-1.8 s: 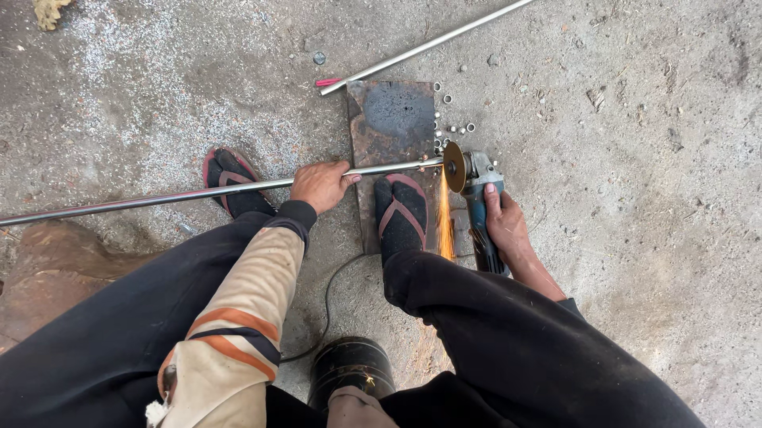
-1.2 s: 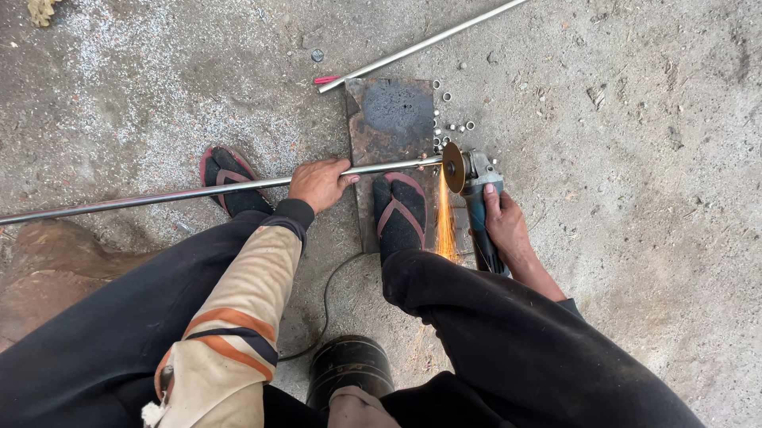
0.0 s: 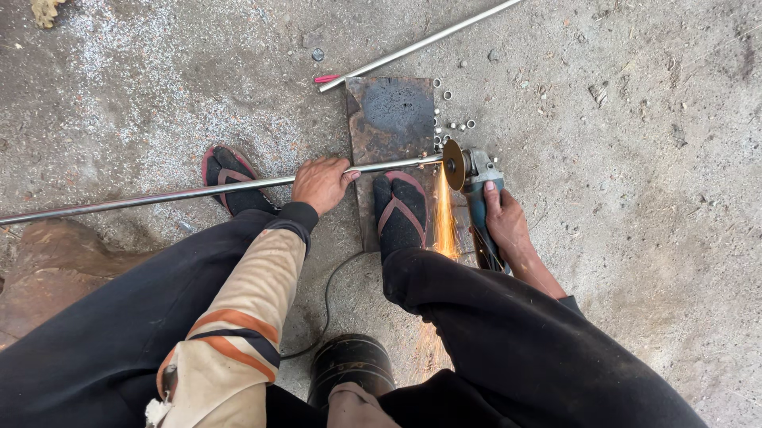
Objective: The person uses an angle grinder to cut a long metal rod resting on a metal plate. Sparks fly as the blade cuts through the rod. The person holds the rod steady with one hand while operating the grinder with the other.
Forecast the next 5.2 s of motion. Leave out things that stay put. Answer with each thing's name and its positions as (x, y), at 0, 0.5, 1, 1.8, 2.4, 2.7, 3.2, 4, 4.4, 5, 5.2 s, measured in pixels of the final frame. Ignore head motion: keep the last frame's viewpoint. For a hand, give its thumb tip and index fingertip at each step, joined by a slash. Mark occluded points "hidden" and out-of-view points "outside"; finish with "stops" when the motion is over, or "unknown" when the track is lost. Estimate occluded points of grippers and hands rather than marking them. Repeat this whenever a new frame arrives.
right hand: (489, 184)/(488, 198) (489, 184)/(485, 197) (490, 183)/(487, 191) (490, 183)/(489, 196) (490, 188)/(486, 202) (490, 186)/(487, 204) (489, 185)/(491, 194) (486, 194)/(491, 207) (509, 190)/(498, 201) (490, 180)/(486, 199) (487, 179)/(485, 199)

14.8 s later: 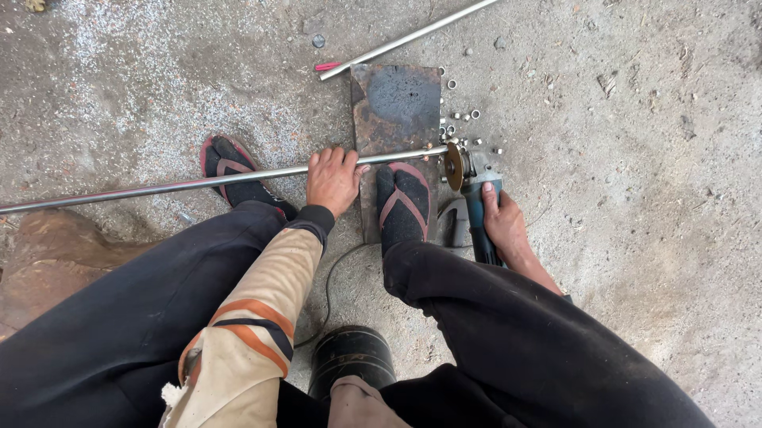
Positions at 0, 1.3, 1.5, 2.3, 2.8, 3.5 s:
left hand: (365, 167)/(353, 164) (377, 162)/(348, 173) (377, 162)/(348, 173) (380, 164)/(351, 171) (373, 160)/(351, 162) (364, 166)/(343, 168)
right hand: (488, 186)/(488, 197) (497, 176)/(489, 195) (492, 176)/(489, 191) (491, 174)/(486, 181) (494, 176)/(491, 196) (492, 178)/(491, 191)

